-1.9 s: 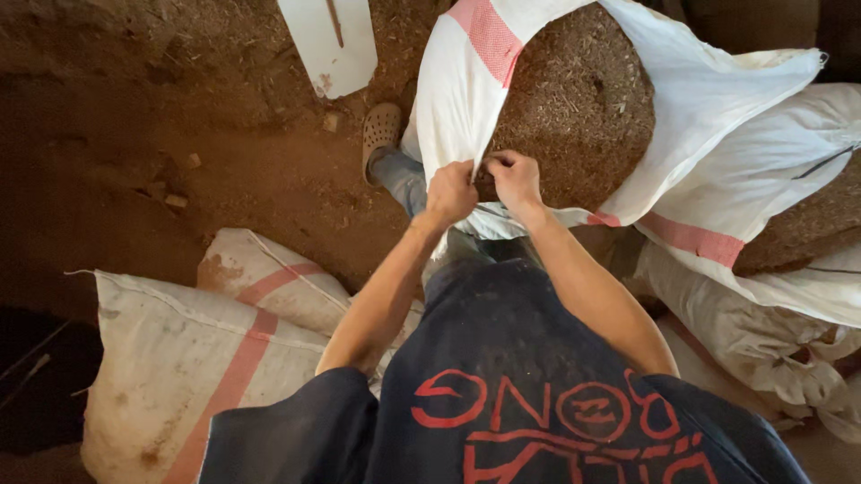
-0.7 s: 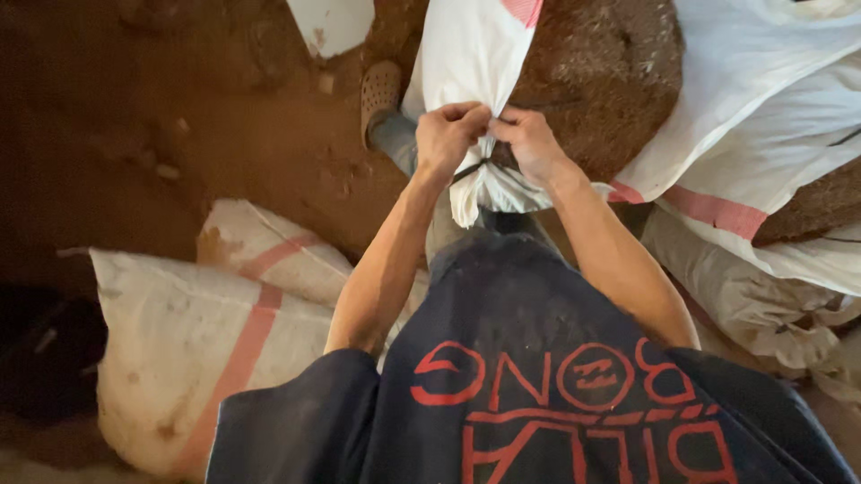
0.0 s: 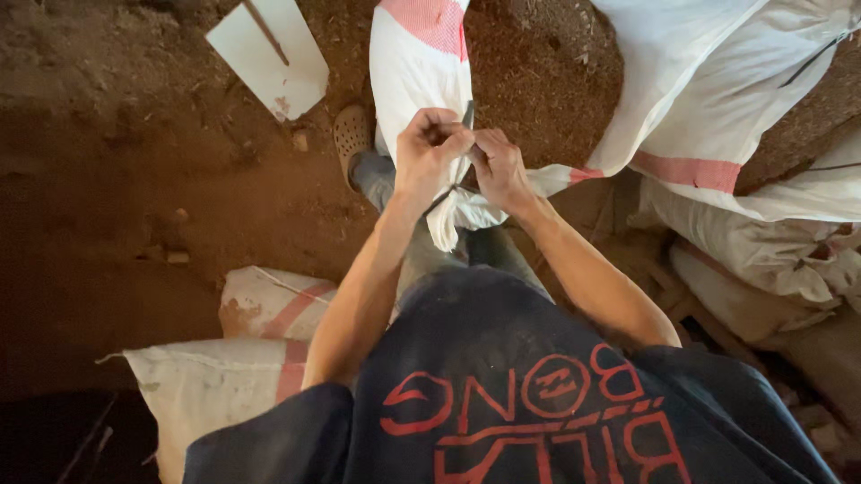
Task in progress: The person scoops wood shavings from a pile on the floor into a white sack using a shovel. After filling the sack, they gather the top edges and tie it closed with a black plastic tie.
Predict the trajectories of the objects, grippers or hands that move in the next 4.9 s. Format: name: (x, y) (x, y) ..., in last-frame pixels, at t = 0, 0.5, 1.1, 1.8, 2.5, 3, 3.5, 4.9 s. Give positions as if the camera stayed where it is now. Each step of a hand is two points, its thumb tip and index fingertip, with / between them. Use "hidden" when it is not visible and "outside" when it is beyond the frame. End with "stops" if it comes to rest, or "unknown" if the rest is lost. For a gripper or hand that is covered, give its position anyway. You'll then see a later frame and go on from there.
white woven sack with red stripe, full of wood shavings: (518, 74) (491, 81) (473, 61) (490, 75) (461, 54) (457, 55) (459, 52) (473, 57)
black plastic tie: (468, 121) (417, 13) (484, 26) (570, 168) (563, 167) (548, 173) (544, 164) (521, 183)
left hand: (467, 135)/(448, 118) (482, 221)/(466, 165) (453, 182)/(423, 124) (449, 167)/(438, 136) (500, 138)/(485, 132) (503, 170)/(485, 157) (507, 163)/(481, 174) (516, 175)/(505, 172)
right hand: (468, 142)/(468, 136) (424, 19)/(423, 46) (497, 34)/(501, 61) (587, 163)/(580, 188) (572, 162)/(560, 166) (549, 170)/(541, 173) (531, 176)/(523, 179) (510, 171)/(503, 166)

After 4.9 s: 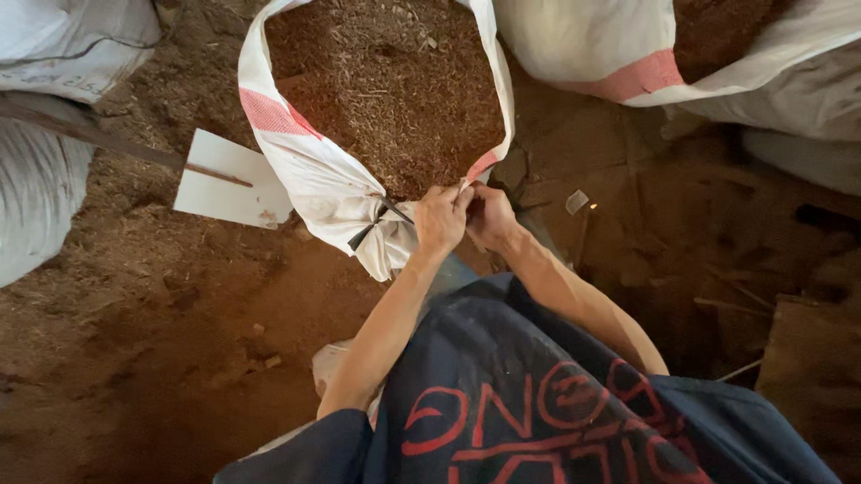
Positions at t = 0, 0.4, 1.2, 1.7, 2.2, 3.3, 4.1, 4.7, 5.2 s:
white woven sack with red stripe, full of wood shavings: (379, 114) (384, 112) (386, 123) (387, 89) (386, 88) (383, 93) (389, 89) (388, 96) (383, 102)
black plastic tie: (484, 188) (471, 189) (417, 161) (415, 94) (374, 55) (376, 87) (368, 93) (372, 101) (371, 101)
left hand: (468, 187)/(462, 188) (468, 202)/(465, 193) (401, 150)/(399, 148) (378, 144)/(338, 133) (446, 175)/(394, 160) (362, 125)/(358, 136) (376, 135)/(376, 138) (373, 134)/(381, 135) (371, 128)/(380, 127)
right hand: (469, 183)/(460, 183) (471, 182)/(467, 186) (478, 183)/(481, 191) (435, 122)/(437, 134) (396, 47)/(410, 65) (391, 105)/(393, 118) (382, 110)/(381, 119) (385, 114)/(387, 120) (388, 113)/(388, 117)

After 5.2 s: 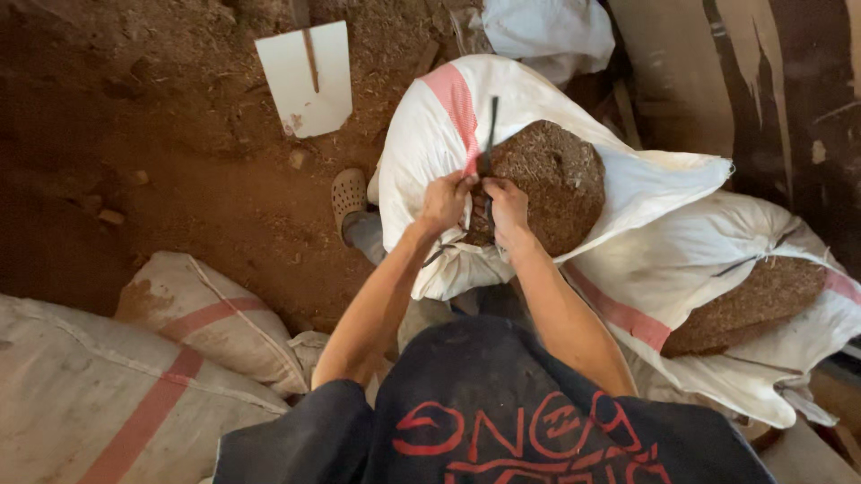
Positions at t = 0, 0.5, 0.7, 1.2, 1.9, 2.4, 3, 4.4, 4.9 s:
white woven sack with red stripe, full of wood shavings: (495, 172) (489, 168) (489, 169) (485, 159) (496, 169) (494, 166) (490, 163) (499, 155) (487, 157)
black plastic tie: (486, 161) (541, 162) (496, 164) (472, 174) (461, 180) (461, 178) (461, 171) (461, 154) (488, 122)
left hand: (471, 177)/(471, 180) (479, 182)/(473, 178) (481, 189)/(478, 181) (479, 203)/(478, 178) (462, 184)/(458, 184) (454, 170)/(454, 171) (455, 168)/(458, 178) (456, 115)/(465, 126) (509, 248)/(477, 174)
right hand: (487, 180)/(482, 181) (528, 175)/(526, 178) (501, 178)/(499, 180) (485, 171)/(473, 173) (470, 172)/(462, 188) (470, 171)/(470, 176) (475, 164)/(474, 167) (476, 171)/(485, 156) (488, 137)/(484, 152)

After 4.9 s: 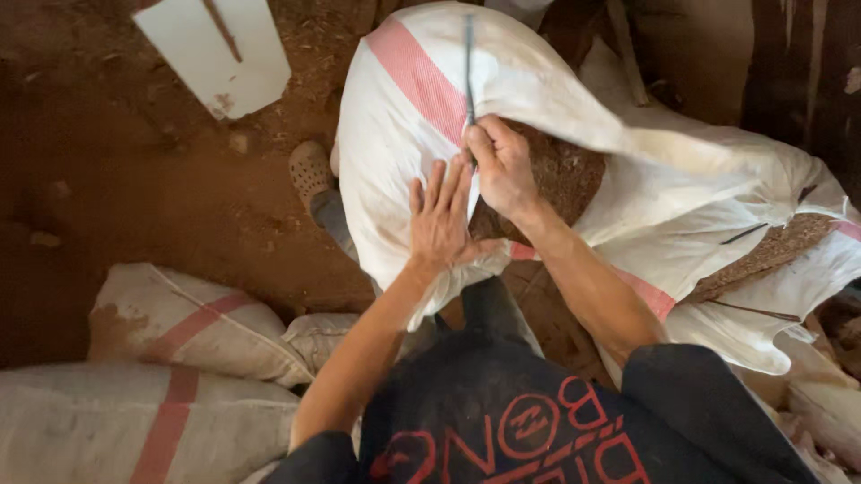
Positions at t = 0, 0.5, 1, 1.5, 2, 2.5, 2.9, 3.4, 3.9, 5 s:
white woven sack with red stripe, full of wood shavings: (471, 148) (448, 150) (440, 162) (488, 181) (483, 148) (476, 135) (476, 137) (456, 129) (477, 122) (470, 131)
black plastic tie: (470, 108) (417, 50) (504, 164) (554, 275) (544, 228) (494, 192) (448, 108) (463, 108) (418, 120) (507, 179)
left hand: (503, 248)/(461, 165) (520, 250)/(494, 213) (482, 230)/(453, 168) (505, 243)/(502, 230) (487, 203)/(492, 194) (465, 165)/(466, 173) (469, 135)/(447, 140) (487, 158)/(472, 160) (459, 127)/(456, 144) (462, 184)/(464, 172)
right hand: (471, 129)/(467, 146) (429, 62)/(431, 86) (514, 122)/(527, 151) (569, 287)/(573, 303) (573, 235)/(578, 254) (567, 176)/(560, 165) (453, 155)/(459, 113) (444, 153)/(462, 127) (468, 130)/(479, 97) (520, 202)/(516, 227)

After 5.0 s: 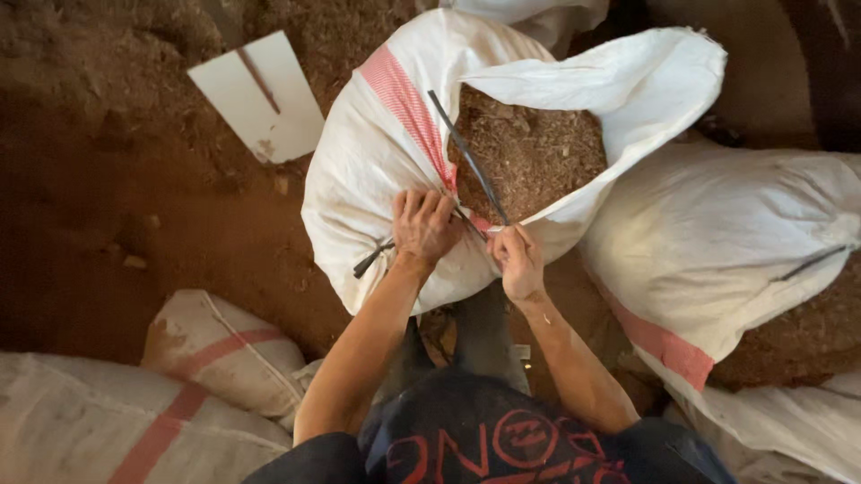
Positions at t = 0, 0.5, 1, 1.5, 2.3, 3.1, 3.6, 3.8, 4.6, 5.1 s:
white woven sack with red stripe, full of wood shavings: (451, 161) (484, 190) (449, 168) (450, 174) (457, 179) (469, 163) (467, 168) (461, 169) (460, 159) (445, 156)
black plastic tie: (492, 204) (563, 263) (528, 260) (528, 243) (513, 235) (503, 242) (496, 244) (488, 214) (516, 210) (447, 96)
left hand: (452, 212)/(450, 200) (501, 224)/(500, 205) (503, 216)/(477, 213) (502, 227)/(471, 234) (500, 214)/(493, 224) (501, 211)/(492, 223) (505, 216)/(502, 210) (480, 197)/(471, 191) (464, 176)/(445, 154) (467, 231)/(455, 194)
right hand: (508, 226)/(507, 253) (566, 256)/(552, 261) (533, 256)/(520, 252) (520, 243)/(507, 241) (505, 237)/(500, 234) (512, 231)/(504, 234) (513, 236)/(510, 236) (525, 232)/(525, 226) (513, 197)/(513, 208) (441, 81)/(435, 98)

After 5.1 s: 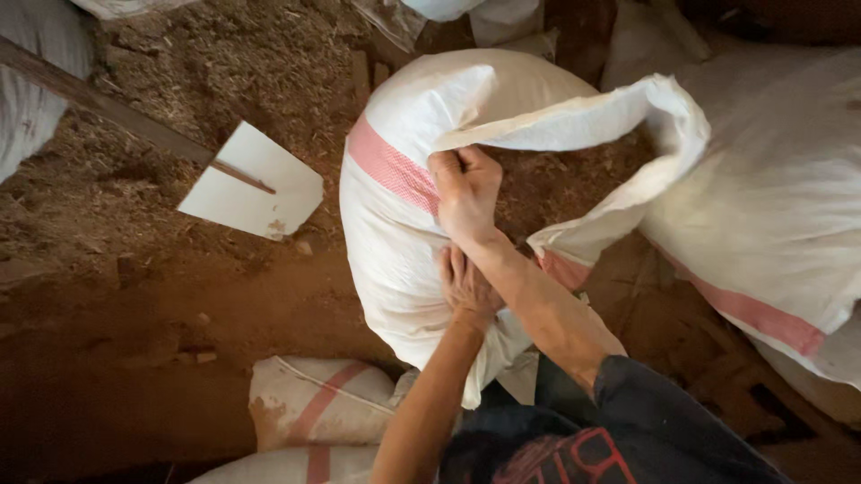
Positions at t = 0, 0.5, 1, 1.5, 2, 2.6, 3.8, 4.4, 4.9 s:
white woven sack with red stripe, full of wood shavings: (471, 208) (492, 207) (503, 202) (505, 201) (516, 208) (510, 198) stops
black plastic tie: (460, 161) (564, 135) (532, 169) (530, 171) (532, 185) (528, 179) (525, 204) (506, 206) (512, 213)
left hand: (513, 264)/(489, 230) (513, 208)/(472, 189) (505, 181)/(495, 173) (482, 172)/(500, 187) (487, 179)/(510, 195) (498, 164)/(501, 158) (512, 207)/(507, 200) (530, 224)/(521, 213) (495, 196)/(494, 189)
right hand: (447, 147)/(447, 169) (570, 148)/(549, 151) (543, 188)/(528, 187) (537, 186)/(522, 186) (522, 190)/(520, 178) (528, 174)/(523, 165) (515, 190)/(509, 185) (513, 189)/(503, 203) (514, 208)/(505, 205)

